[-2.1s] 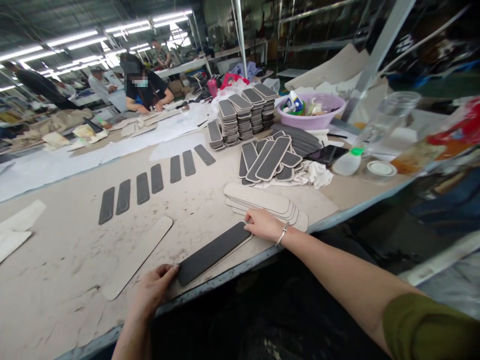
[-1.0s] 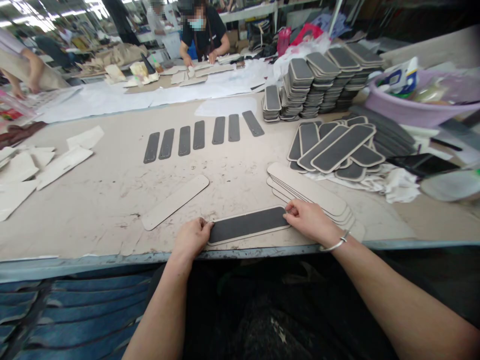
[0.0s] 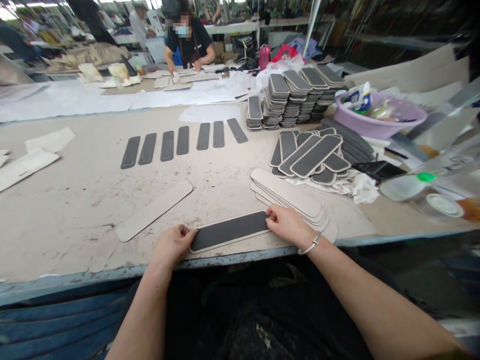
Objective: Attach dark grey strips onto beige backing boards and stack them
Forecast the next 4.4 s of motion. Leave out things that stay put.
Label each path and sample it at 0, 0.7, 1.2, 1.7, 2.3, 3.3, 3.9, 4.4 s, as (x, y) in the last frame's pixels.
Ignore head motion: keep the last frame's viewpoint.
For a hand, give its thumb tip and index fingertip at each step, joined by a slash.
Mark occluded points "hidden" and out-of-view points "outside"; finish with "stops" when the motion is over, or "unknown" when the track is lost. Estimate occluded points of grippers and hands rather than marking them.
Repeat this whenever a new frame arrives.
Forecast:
dark grey strip: (229, 230) (226, 232) (226, 230) (230, 230) (231, 227) (256, 152) (315, 150) (315, 150)
beige backing board: (229, 232) (229, 232) (229, 232) (229, 232) (229, 232) (267, 154) (315, 151) (315, 151)
beige backing board: (285, 191) (285, 191) (285, 191) (285, 191) (285, 191) (285, 191) (294, 197) (290, 193)
left hand: (196, 230)/(189, 240) (198, 229)/(190, 239) (199, 226)/(195, 219) (213, 252)/(212, 224) (210, 249)/(212, 225) (297, 131)/(276, 121) (282, 200)/(299, 185) (271, 199)/(283, 188)
right hand: (271, 220)/(267, 217) (227, 260)/(229, 224) (245, 252)/(250, 217) (247, 250)/(252, 216) (256, 248)/(259, 214) (266, 269)/(263, 265) (264, 257)/(264, 255) (257, 258)/(256, 255)

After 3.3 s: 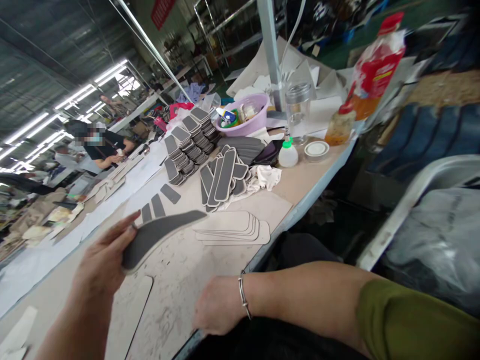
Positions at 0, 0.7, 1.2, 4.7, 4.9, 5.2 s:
dark grey strip: (159, 230) (222, 173) stops
beige backing board: (159, 232) (222, 174) stops
dark grey strip: hidden hidden hidden (150, 358) (156, 328) (183, 308)
beige backing board: (221, 221) (228, 224) (221, 225) (203, 299) stops
left hand: (141, 224)/(139, 215) (217, 237)/(223, 213) (208, 243)/(213, 226) unknown
right hand: (205, 333)/(209, 326) (208, 317)/(212, 310) (207, 320)/(210, 313) (198, 273)/(201, 277) (204, 264)/(211, 267) (214, 264)/(221, 265)

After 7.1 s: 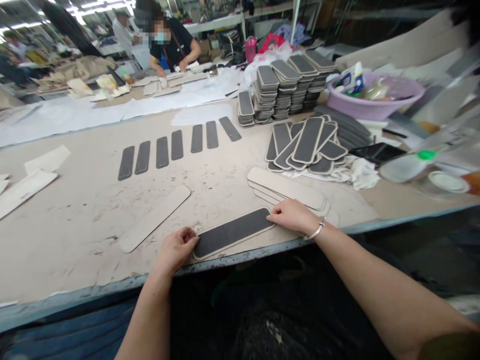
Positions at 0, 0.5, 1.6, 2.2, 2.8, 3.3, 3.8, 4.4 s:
dark grey strip: (233, 232) (230, 234) (227, 233) (226, 231) (224, 230) (223, 233) (250, 137) (298, 139)
beige backing board: (233, 234) (233, 234) (233, 234) (233, 234) (233, 234) (230, 236) (258, 138) (298, 140)
left hand: (197, 238)/(194, 242) (198, 237)/(193, 241) (199, 235)/(188, 233) (262, 236)/(252, 210) (211, 253)/(209, 229) (217, 240)/(209, 231) (282, 116)/(268, 123) (291, 195)/(303, 177)
right hand: (269, 217)/(276, 222) (270, 216)/(276, 222) (237, 253)/(235, 219) (253, 236)/(254, 208) (253, 238)/(256, 206) (266, 255)/(259, 249) (269, 263)/(270, 269) (271, 256)/(267, 260)

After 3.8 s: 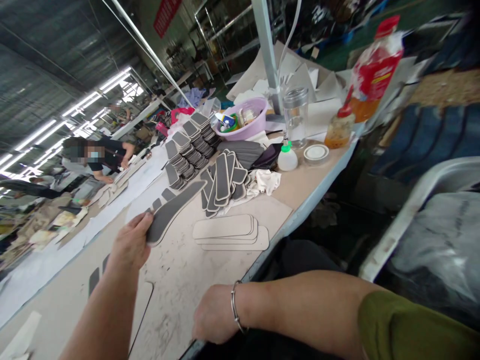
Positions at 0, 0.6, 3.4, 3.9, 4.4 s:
dark grey strip: (173, 210) (217, 179) stops
beige backing board: (173, 212) (217, 180) stops
beige backing board: (223, 226) (229, 225) (185, 319) stops
left hand: (154, 211)/(157, 211) (224, 237)/(227, 215) unknown
right hand: (212, 333)/(216, 338) (216, 321)/(217, 326) (209, 265)/(209, 261) (198, 268)/(197, 261) (184, 280)/(186, 284)

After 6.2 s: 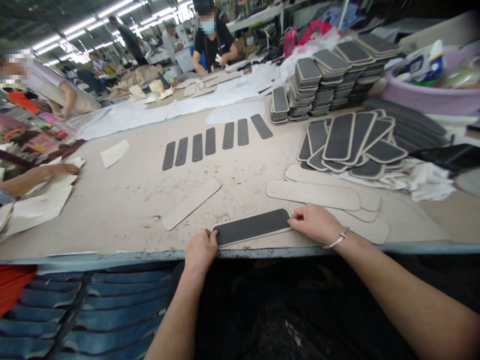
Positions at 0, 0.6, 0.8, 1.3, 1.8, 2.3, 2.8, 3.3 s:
left hand: (216, 231)/(213, 239) (217, 230)/(212, 239) (218, 230)/(213, 240) (214, 230)/(208, 227) (213, 231)/(214, 228) (213, 230)/(213, 228) (213, 230)/(211, 227) (214, 227)/(209, 217)
right hand: (293, 220)/(298, 227) (294, 221)/(295, 225) (295, 221)/(295, 225) (294, 222)/(297, 227) (294, 222)/(298, 228) (296, 217)/(298, 221) (243, 257)/(243, 224) (270, 242)/(271, 211)

